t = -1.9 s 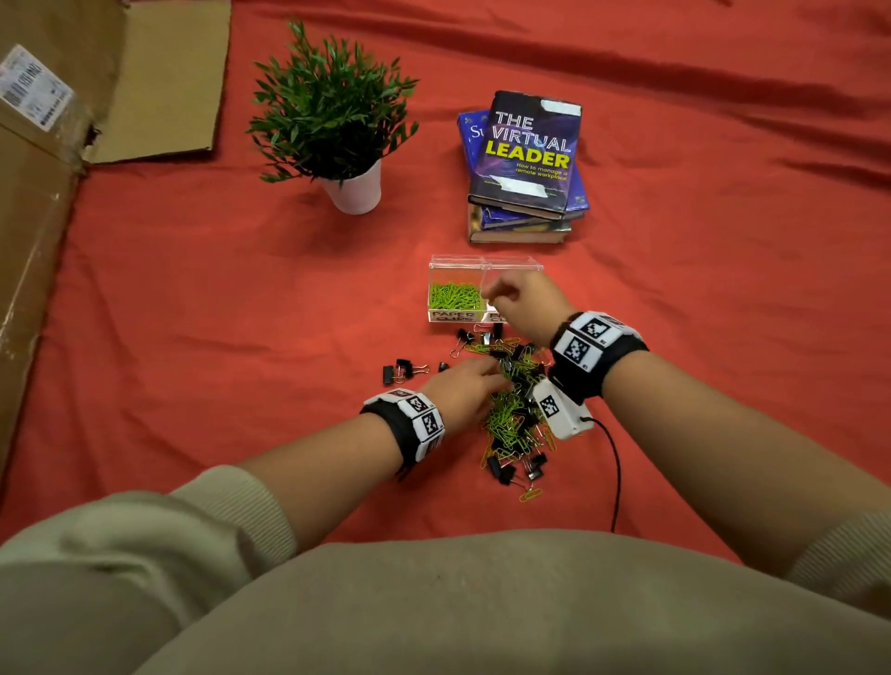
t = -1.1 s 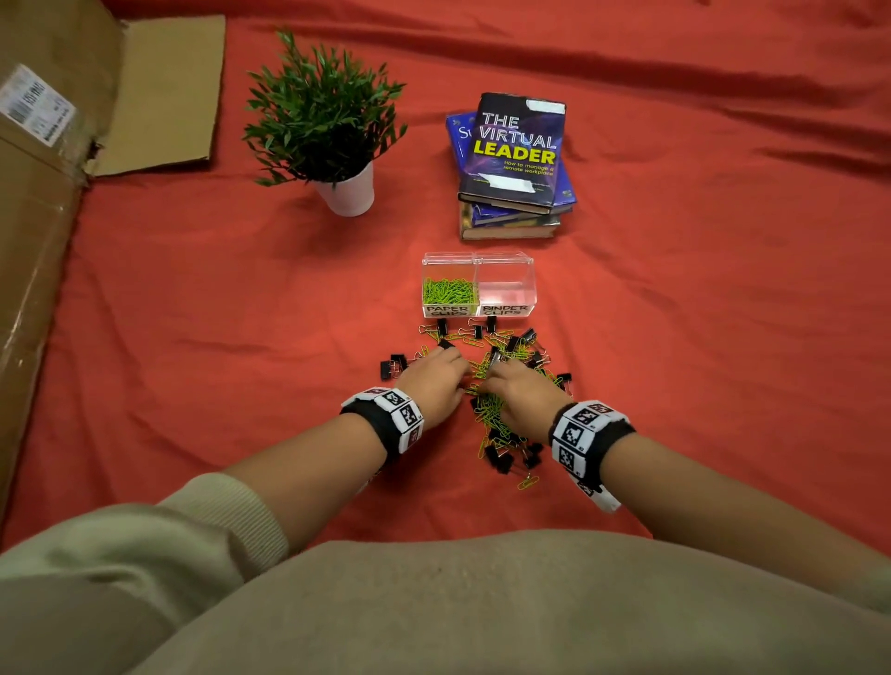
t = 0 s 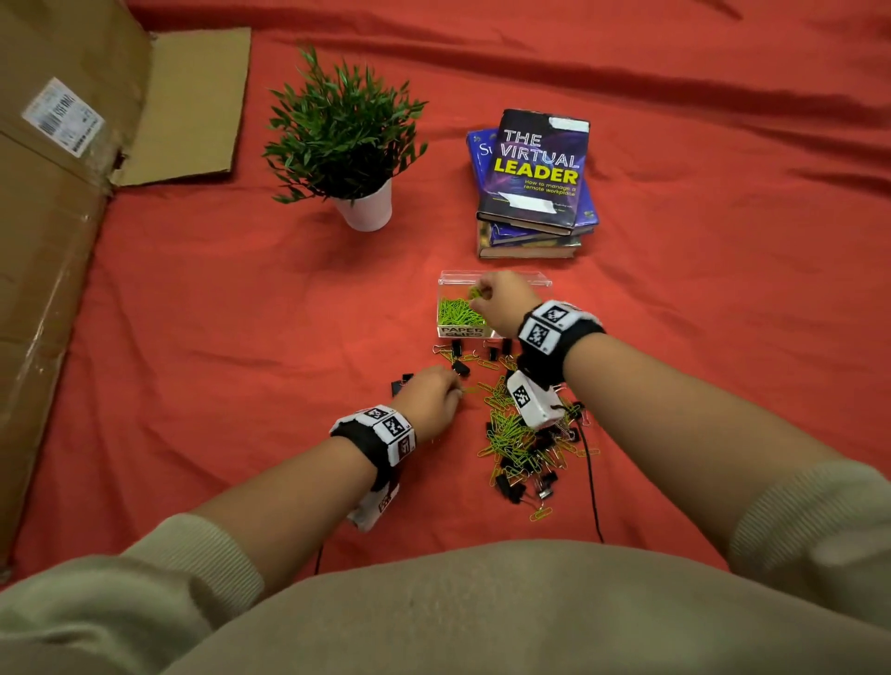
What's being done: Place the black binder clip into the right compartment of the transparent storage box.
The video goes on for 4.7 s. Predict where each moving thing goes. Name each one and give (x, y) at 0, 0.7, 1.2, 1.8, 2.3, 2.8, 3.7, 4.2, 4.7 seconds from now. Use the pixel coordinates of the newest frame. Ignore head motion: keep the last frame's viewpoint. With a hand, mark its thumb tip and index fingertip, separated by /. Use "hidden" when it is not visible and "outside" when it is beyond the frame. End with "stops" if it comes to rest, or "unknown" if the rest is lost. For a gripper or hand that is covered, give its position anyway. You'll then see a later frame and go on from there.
bunch of green paper clips: hidden hidden hidden (470, 362) (467, 374) (485, 363) (483, 369) (482, 372) (484, 381)
left hand: (458, 386)/(460, 386) (453, 310)/(454, 305) (438, 373)/(445, 371) (432, 386)/(427, 375) (422, 373)/(435, 364) (456, 359)/(456, 363) (435, 371)/(443, 366) (423, 365)/(431, 353) (427, 351)/(436, 351)
right hand: (474, 300)/(474, 302) (481, 382)/(493, 368) (498, 390)/(490, 387) (488, 351)/(472, 354) (474, 381)/(474, 364) (487, 367)/(487, 369) (482, 369)/(475, 363) (491, 375)/(473, 373) (494, 407)/(511, 402)

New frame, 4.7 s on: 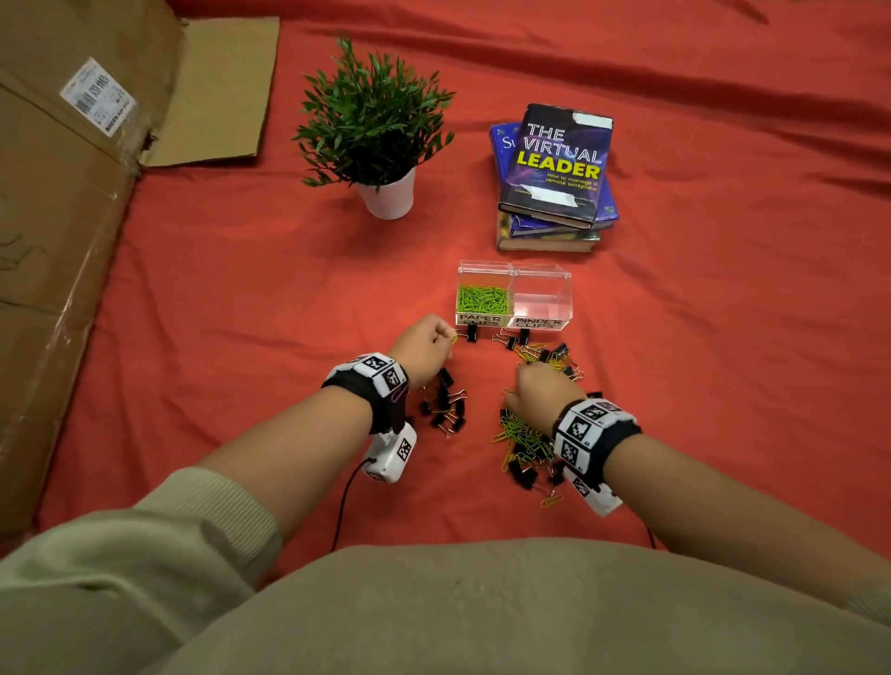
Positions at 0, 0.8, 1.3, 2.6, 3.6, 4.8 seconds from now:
bunch of green paper clips: (500, 369) (502, 383) (501, 394) (496, 391) (502, 387) hidden
left hand: (445, 336)/(454, 337) (441, 404)/(439, 392) (444, 396)/(442, 398) (467, 406)/(463, 394) (475, 291)/(485, 285) (473, 409)/(478, 404)
right hand: (509, 395)/(525, 391) (501, 391)/(498, 382) (510, 382)/(505, 388) (505, 399)/(504, 398) (501, 387)/(505, 392) (560, 413)/(536, 404)

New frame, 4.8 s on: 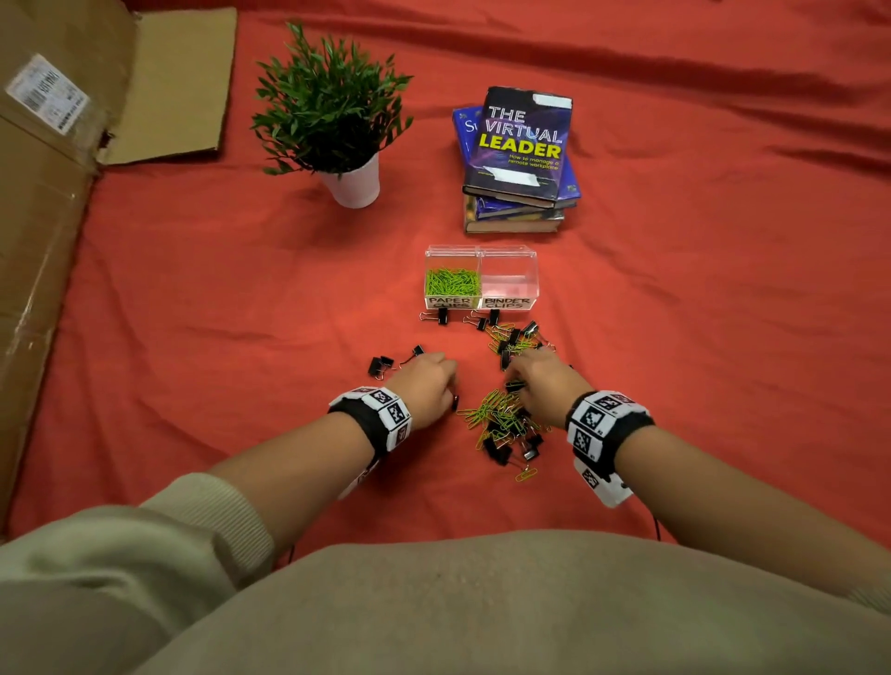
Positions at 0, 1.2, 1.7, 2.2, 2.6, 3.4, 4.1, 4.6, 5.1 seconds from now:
bunch of green paper clips: hidden (504, 383) (510, 371) (512, 372) (513, 373) (490, 320) (470, 273) hidden hidden
left hand: (446, 389)/(451, 385) (458, 387)/(455, 381) (454, 394)/(452, 384) (457, 393)/(459, 384) (460, 391)/(456, 386) (465, 383)/(454, 378) (451, 372)/(446, 374) (441, 279)/(442, 283) (481, 331)/(483, 324)
right hand: (531, 388)/(508, 381) (510, 386)/(501, 381) (507, 360)/(502, 368) (498, 380)/(497, 368) (514, 372)/(505, 372) (518, 412)/(510, 407) (472, 275)/(468, 280) (481, 272)/(459, 266) (513, 409)/(507, 408)

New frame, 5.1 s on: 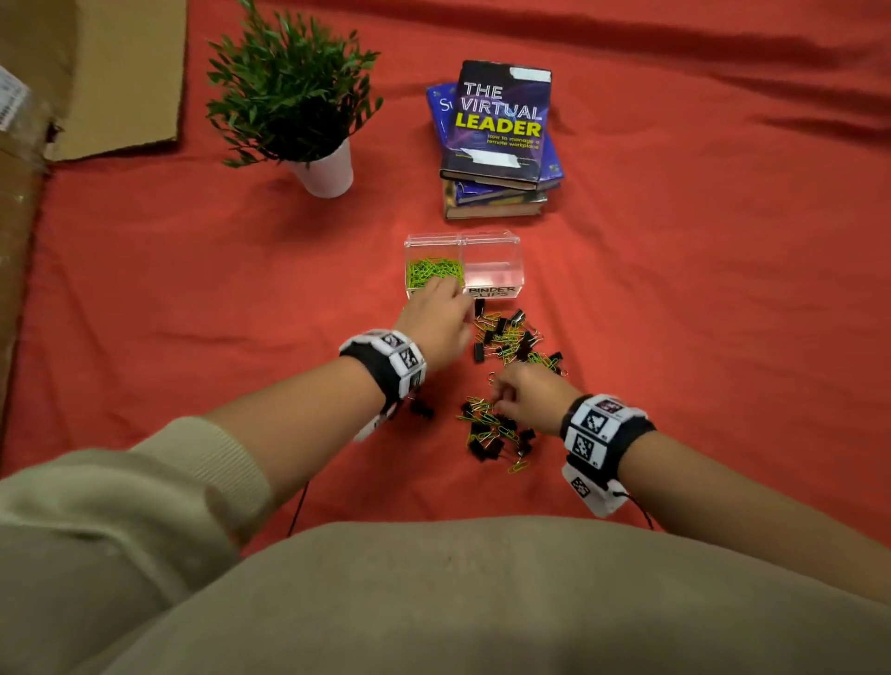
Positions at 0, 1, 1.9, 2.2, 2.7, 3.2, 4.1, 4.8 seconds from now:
bunch of green paper clips: hidden (458, 396) (464, 385) (439, 355) (438, 369) hidden hidden hidden
left hand: (466, 323)/(468, 317) (443, 388)/(446, 382) (458, 379)/(456, 373) (436, 357)/(438, 355) (430, 369)/(449, 365) (444, 402)/(441, 390) (455, 393)/(455, 402) (461, 398)/(456, 400)
right hand: (502, 402)/(496, 401) (516, 413)/(500, 403) (504, 401)/(505, 396) (511, 377)/(491, 374) (464, 400)/(466, 389) (501, 366)/(482, 364) (491, 404)/(481, 400) (504, 383)/(489, 380)

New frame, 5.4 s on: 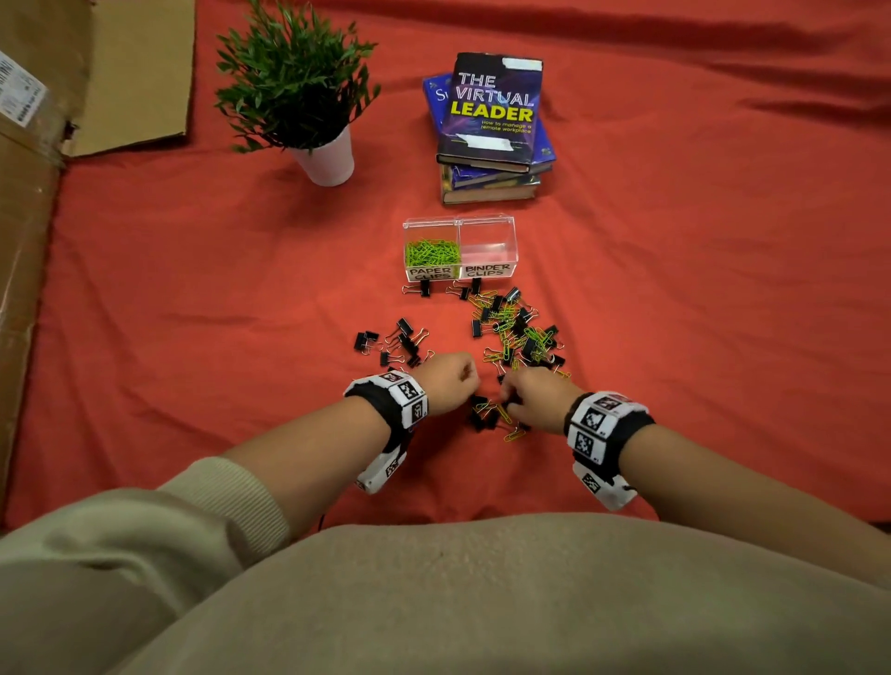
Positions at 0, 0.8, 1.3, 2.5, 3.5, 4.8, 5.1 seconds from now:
bunch of green paper clips: hidden hidden hidden hidden (525, 362) (564, 370) (579, 357)
left hand: (474, 376)/(473, 382) (461, 387)/(457, 383) (456, 396)/(449, 386) (466, 374)/(475, 389) (469, 403)/(465, 391) (489, 335)/(488, 340) (474, 332)/(494, 338)
right hand: (511, 403)/(506, 401) (501, 391)/(512, 382) (507, 371)/(509, 378) (508, 372)/(497, 386) (524, 357)/(521, 359) (553, 382)/(550, 373) (577, 350)/(560, 344)

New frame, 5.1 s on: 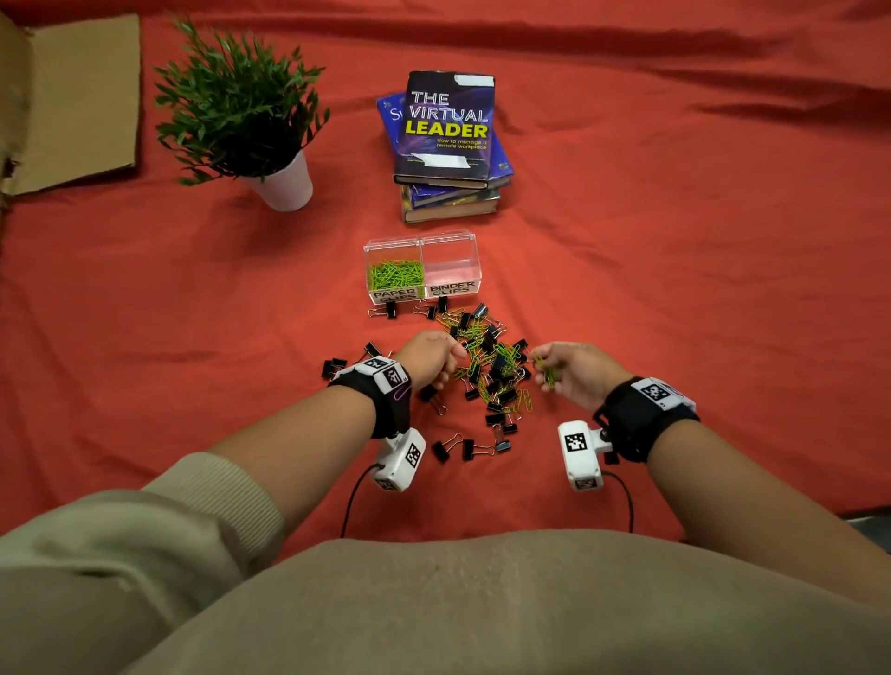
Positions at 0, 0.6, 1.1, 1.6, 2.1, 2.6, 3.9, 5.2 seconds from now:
bunch of green paper clips: (458, 372) (433, 315) (412, 267) hidden hidden hidden hidden hidden
bunch of green paper clips: (547, 372) (513, 352) (486, 329) (413, 234) hidden hidden hidden hidden
left hand: (442, 353)/(461, 358) (451, 370)/(445, 370) (404, 264)/(404, 267) (389, 279)/(397, 273) (442, 370)/(467, 345) (423, 365)/(420, 358) (479, 367)/(475, 356) (440, 361)/(446, 336)
right hand: (544, 364)/(528, 360) (502, 360)/(520, 363) (483, 333)/(488, 332) (415, 229)/(411, 232) (433, 260)/(414, 254) (526, 350)/(514, 353) (509, 364)/(506, 355) (500, 365)/(504, 370)

